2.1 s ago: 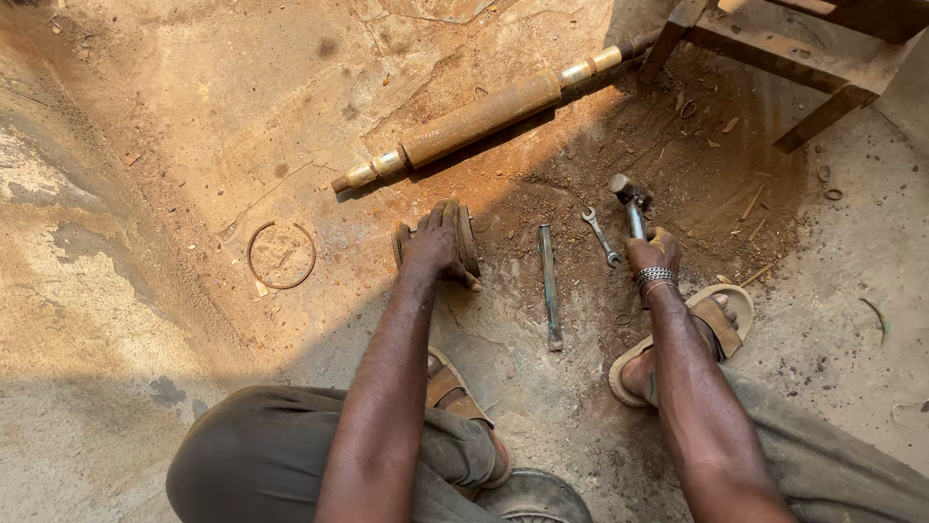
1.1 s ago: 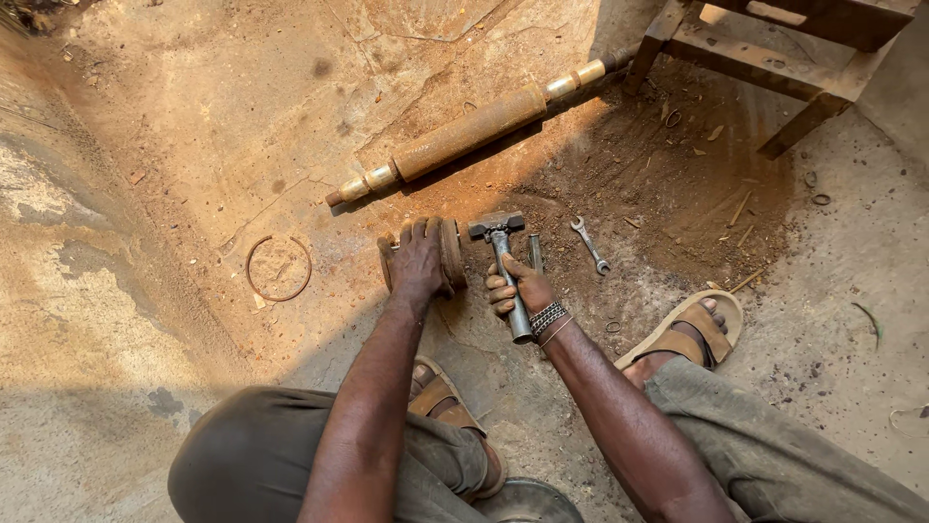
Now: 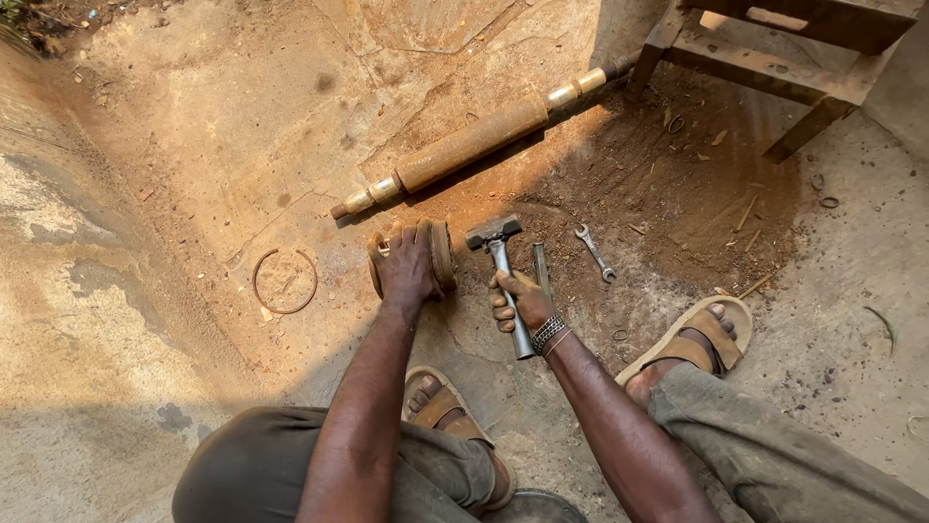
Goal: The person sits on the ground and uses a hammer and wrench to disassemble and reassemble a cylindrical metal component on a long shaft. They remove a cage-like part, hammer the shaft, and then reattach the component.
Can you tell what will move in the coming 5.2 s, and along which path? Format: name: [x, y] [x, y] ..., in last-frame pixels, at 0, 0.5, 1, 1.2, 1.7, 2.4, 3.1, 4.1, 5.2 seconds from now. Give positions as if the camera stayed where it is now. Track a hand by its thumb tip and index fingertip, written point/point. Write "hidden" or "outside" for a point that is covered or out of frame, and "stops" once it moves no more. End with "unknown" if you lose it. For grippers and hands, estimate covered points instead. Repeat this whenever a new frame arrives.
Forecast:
steel-handled hammer: [502, 266] [480, 262] [576, 265] [482, 279] [470, 287] [519, 269] [555, 271] [678, 172] [472, 199]
rusty cage-like cylindrical component: [414, 261] [411, 253] [409, 247] [402, 240] [396, 243] [398, 247] [421, 248] [466, 204] [462, 201]
left hand: [427, 282]/[421, 217] [411, 262]/[416, 214] [420, 263]/[417, 213] [423, 271]/[412, 208] [397, 255]/[406, 209] [433, 257]/[370, 221] [463, 266]/[430, 199] [515, 224]/[490, 168] [423, 210]/[435, 209]
right hand: [504, 266]/[498, 279] [498, 264]/[492, 276] [555, 263]/[545, 268] [478, 289]/[475, 300] [471, 289]/[471, 292] [523, 305]/[534, 286] [540, 276]/[550, 264] [665, 186]/[675, 166] [471, 215]/[475, 204]

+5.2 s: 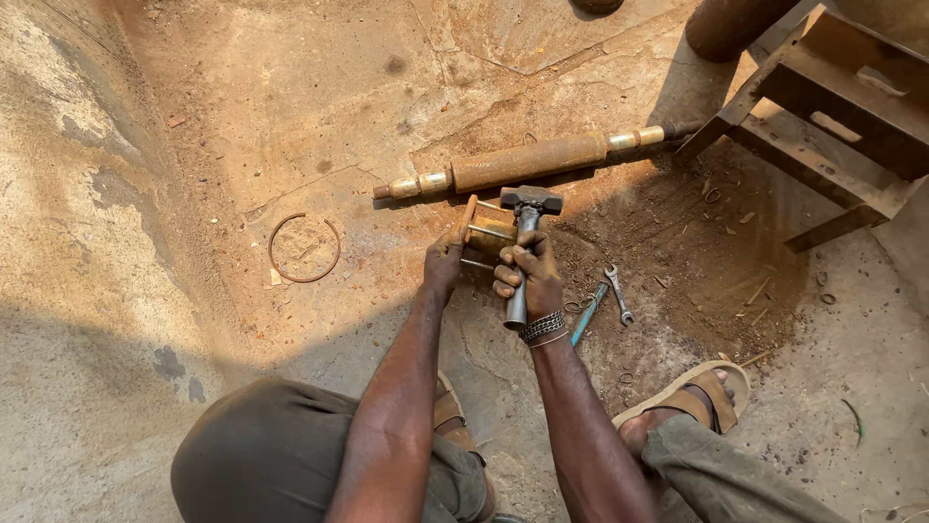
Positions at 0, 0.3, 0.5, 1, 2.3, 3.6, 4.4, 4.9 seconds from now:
steel-handled hammer: [525, 237] [501, 253] [543, 227] [540, 240] [520, 225] [618, 287] [570, 289] [479, 292]
rusty cage-like cylindrical component: [496, 237] [504, 242] [496, 238] [497, 230] [496, 239] [478, 261] [484, 231] [477, 235]
left hand: [459, 234]/[467, 237] [461, 237]/[464, 239] [457, 238]/[461, 242] [456, 239]/[460, 245] [462, 246]/[470, 254] [437, 230]/[432, 247] [443, 240]/[443, 250] [437, 238]/[456, 239]
right hand: [521, 251]/[526, 242] [491, 257]/[497, 251] [526, 242]/[533, 238] [513, 245]/[526, 245] [501, 244]/[502, 241] [598, 296]/[606, 290] [517, 299]/[525, 298] [471, 307]/[472, 298]

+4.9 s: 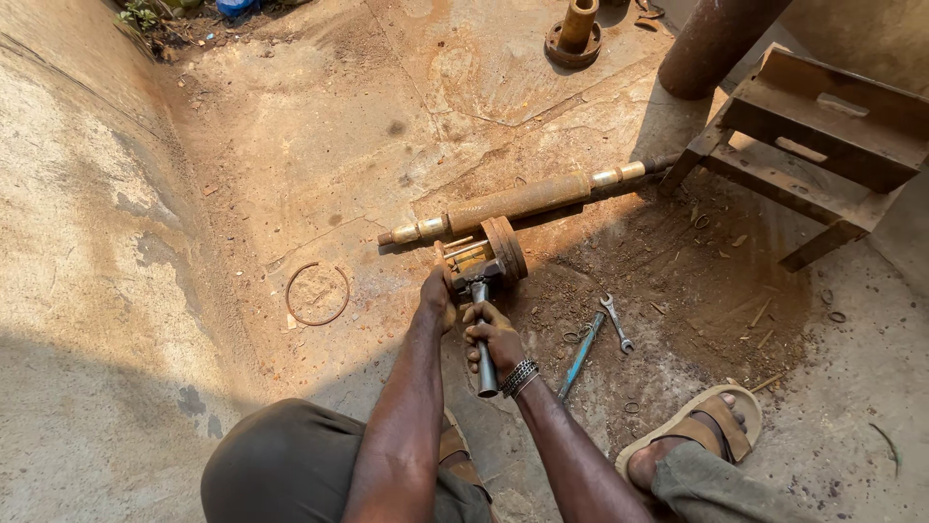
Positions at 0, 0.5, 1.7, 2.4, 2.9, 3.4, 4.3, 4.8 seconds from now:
steel-handled hammer: [482, 307] [504, 284] [494, 306] [613, 298] [649, 351] [643, 375] [586, 347] [674, 387]
rusty cage-like cylindrical component: [483, 259] [483, 260] [488, 262] [527, 260] [538, 285] [534, 281] [522, 274] [503, 276]
left hand: [446, 263]/[464, 263] [453, 262]/[472, 261] [453, 258]/[472, 258] [514, 274]/[520, 250] [532, 320]/[540, 274] [540, 266]/[511, 242] [492, 242]/[487, 241] [486, 246]/[470, 239]
right hand: [475, 321]/[476, 312] [486, 307]/[488, 301] [477, 328]/[477, 322] [595, 311]/[624, 281] [635, 348]/[640, 342] [625, 373]/[629, 374] [579, 346]/[579, 347] [666, 363]/[657, 369]

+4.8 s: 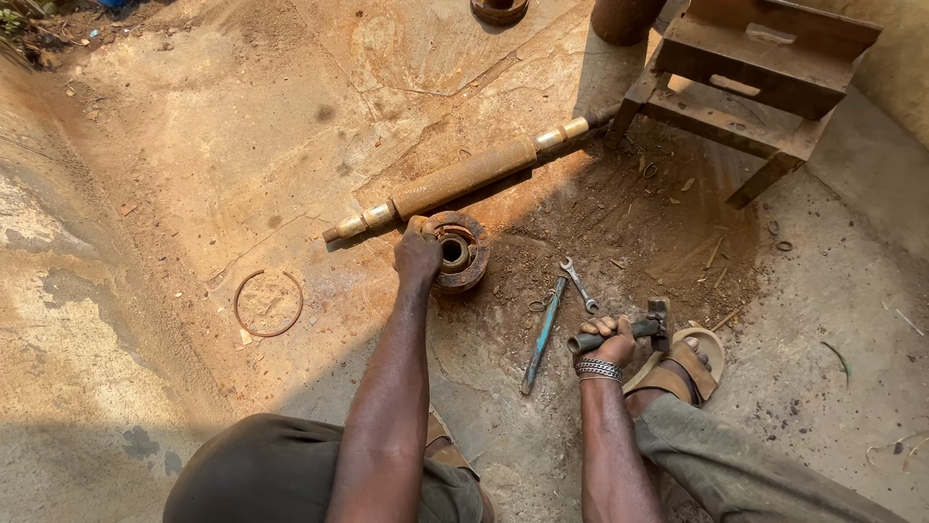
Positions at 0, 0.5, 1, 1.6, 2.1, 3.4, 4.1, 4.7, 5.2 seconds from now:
steel-handled hammer: [630, 331] [559, 308] [463, 311] [448, 312] [576, 307] [574, 310] [580, 305] [577, 307] [584, 303]
rusty cage-like cylindrical component: [453, 251] [430, 259] [417, 258] [398, 257] [421, 246] [395, 244] [356, 250] [367, 240] [361, 245]
left hand: [430, 225]/[414, 220] [407, 230]/[399, 225] [385, 232]/[383, 231] [358, 244]/[349, 248] [394, 232]/[364, 240] [350, 235]/[339, 236] [312, 224]/[302, 237] [379, 218]/[343, 222] [366, 225]/[364, 225]
right hand: [620, 310]/[612, 317] [556, 300]/[555, 303] [467, 316]/[456, 313] [451, 319]/[437, 316] [555, 311]/[567, 310] [552, 325]/[578, 321] [558, 315]/[590, 311] [555, 318]/[586, 315] [561, 307]/[588, 307]

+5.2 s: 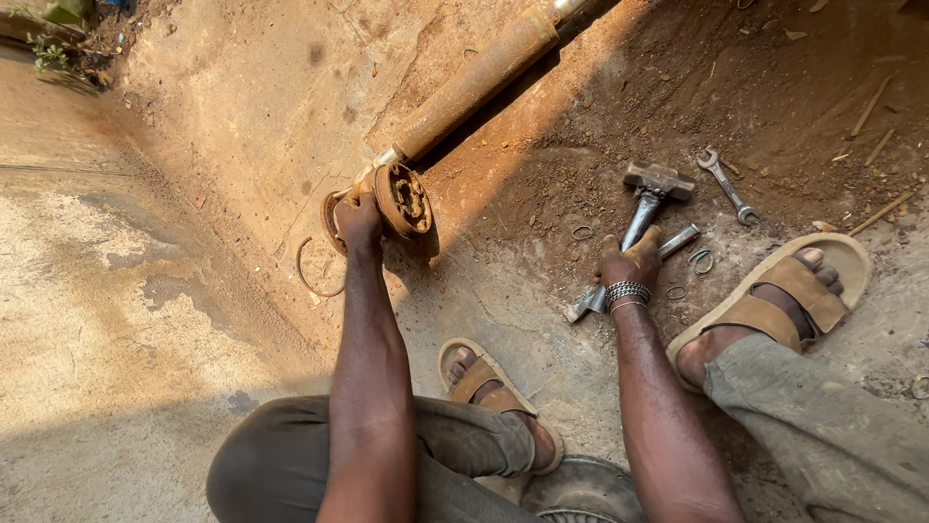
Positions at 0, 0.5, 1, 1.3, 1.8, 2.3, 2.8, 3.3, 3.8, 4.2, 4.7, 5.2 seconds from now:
steel-handled hammer: [640, 221] [634, 227] [627, 237] [629, 237] [650, 233] [639, 253] [728, 264] [609, 295] [553, 269] outside [651, 225] [600, 301]
rusty cage-like cylindrical component: [380, 209] [422, 211] [434, 213] [436, 210] [431, 232] [431, 232] [431, 232] [431, 232] [431, 232] [431, 232] [431, 232] [393, 229]
blue-green metal chisel: [631, 273] [631, 273] [631, 273] [631, 273] [633, 282] [484, 311] [518, 236] [487, 211] [487, 209] [486, 209] [485, 206] [428, 230]
left hand: [369, 192]/[371, 191] [413, 197]/[410, 212] [411, 192]/[384, 179] [413, 209]/[385, 191] [607, 308]/[612, 297] [482, 370]/[475, 351] [523, 273]/[542, 266] [488, 237]/[511, 215] [496, 223]/[511, 205] [496, 221]/[507, 198] [488, 217]/[508, 195] [451, 220]/[424, 212]
right hand: [610, 232]/[647, 225] [605, 243]/[644, 236] [601, 249]/[614, 247] [608, 247]/[617, 246] [649, 245]/[658, 228] [625, 237]/[625, 241] [692, 354]/[695, 253] [595, 302]/[594, 296] [544, 277]/[536, 266] outside/[925, 178] [637, 233]/[629, 234] [608, 301]/[577, 304]

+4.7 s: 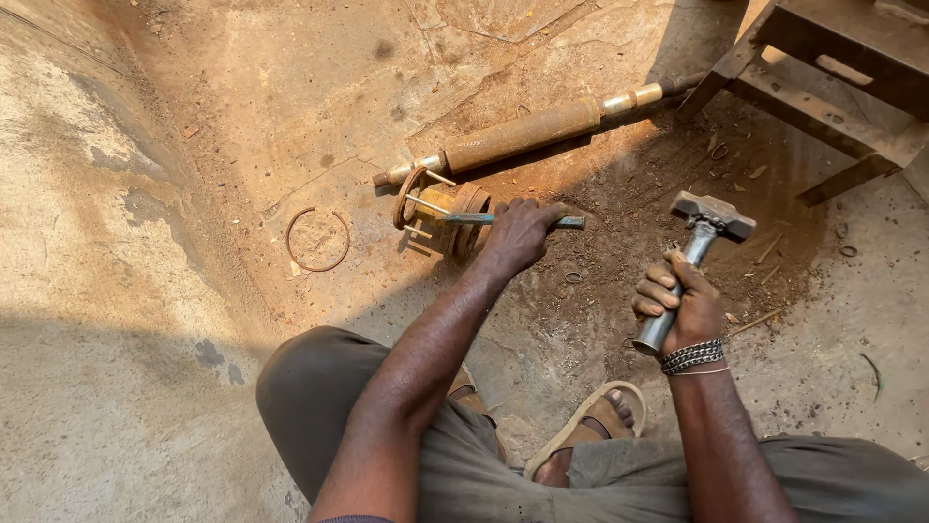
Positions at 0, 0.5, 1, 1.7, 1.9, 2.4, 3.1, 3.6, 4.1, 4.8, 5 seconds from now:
steel-handled hammer: [692, 256] [676, 287] [683, 283] [722, 308] [700, 309] [722, 305] [725, 286] [723, 302] [709, 309] [691, 295] outside
rusty cage-like cylindrical component: [443, 212] [434, 207] [439, 218] [397, 265] [408, 266] [477, 223] [496, 214] [482, 218] stops
blue-green metal chisel: [511, 219] [452, 225] [435, 242] [412, 274] [411, 262] [496, 220] [478, 243] [516, 233] [522, 229] [515, 222] [512, 220]
left hand: [544, 221]/[563, 210] [498, 216]/[476, 201] [486, 227]/[456, 216] [445, 261]/[441, 255] [453, 263]/[434, 250] [518, 228]/[494, 207] [535, 218]/[511, 188] [563, 241]/[581, 227] [563, 245]/[582, 244] [565, 236]/[566, 241] [556, 229]/[559, 236]
right hand: [681, 259]/[672, 259] [681, 289]/[658, 286] [682, 282]/[663, 277] [712, 320]/[691, 304] [687, 321]/[671, 307] [715, 316]/[702, 300] [708, 293]/[694, 283] [714, 306]/[700, 300] [691, 307]/[688, 302] [691, 292]/[677, 286] outside

